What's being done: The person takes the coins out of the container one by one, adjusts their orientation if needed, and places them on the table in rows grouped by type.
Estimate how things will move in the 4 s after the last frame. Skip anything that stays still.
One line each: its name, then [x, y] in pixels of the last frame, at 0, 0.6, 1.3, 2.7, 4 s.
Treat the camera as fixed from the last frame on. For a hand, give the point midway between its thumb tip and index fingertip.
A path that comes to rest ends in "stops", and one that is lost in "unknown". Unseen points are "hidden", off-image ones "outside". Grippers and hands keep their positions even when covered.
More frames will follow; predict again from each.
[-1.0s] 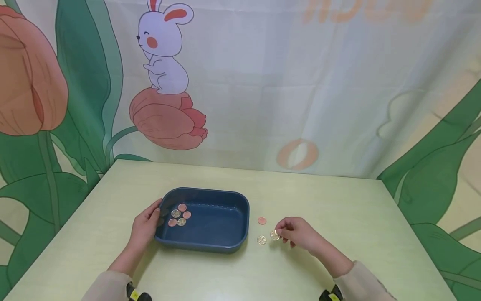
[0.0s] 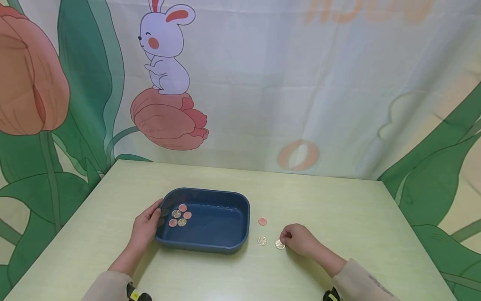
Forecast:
right hand: [278, 234] [278, 233] [276, 230] [225, 184] [194, 205]

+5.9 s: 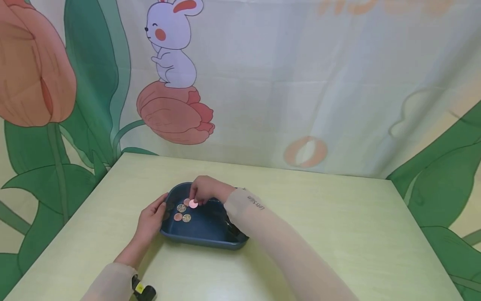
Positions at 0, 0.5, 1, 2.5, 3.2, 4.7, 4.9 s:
copper coin: [193, 203] [202, 188] [226, 195] [280, 217] [281, 219] stops
right hand: [197, 197] [205, 185] [229, 189] [278, 210] [280, 214] [280, 194] [277, 185]

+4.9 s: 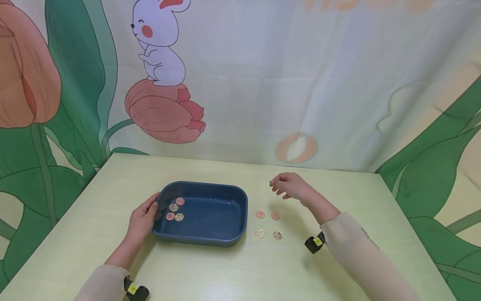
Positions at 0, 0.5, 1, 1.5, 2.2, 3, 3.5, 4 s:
right hand: [269, 182] [252, 173] [221, 180] [196, 192] [186, 209] [184, 210] [185, 210] [186, 202]

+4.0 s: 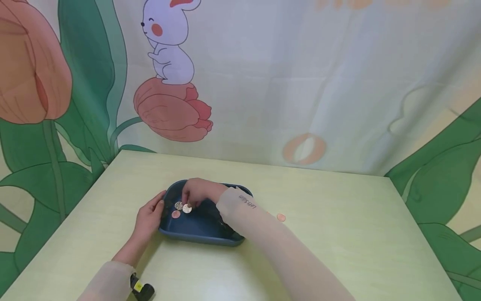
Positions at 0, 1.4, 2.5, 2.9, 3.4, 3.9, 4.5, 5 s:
gold coin: [187, 208] [268, 210] [304, 239] stops
right hand: [192, 201] [268, 204] [301, 230] [300, 232] [300, 233] [300, 231] [292, 213] [253, 192]

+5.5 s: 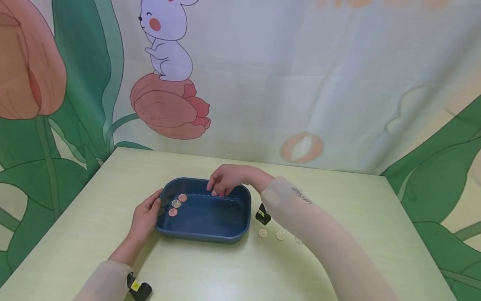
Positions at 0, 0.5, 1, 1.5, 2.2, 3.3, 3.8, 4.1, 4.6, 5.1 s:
gold coin: [176, 203] [176, 203] [176, 203] [176, 203] [176, 203] [196, 205] [216, 210] [234, 214] [264, 214] [293, 221]
right hand: [214, 189] [188, 191] [181, 195] [181, 199] [181, 198] [200, 198] [220, 204] [237, 207] [265, 210] [291, 214]

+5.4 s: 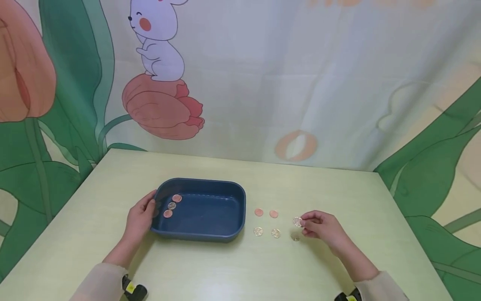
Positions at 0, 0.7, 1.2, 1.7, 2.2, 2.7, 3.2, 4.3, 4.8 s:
gold coin: [298, 222] [318, 235] [319, 238] stops
right hand: [296, 216] [314, 226] [315, 229] [314, 231] [312, 221] [277, 194] [240, 180] [184, 191] [180, 193]

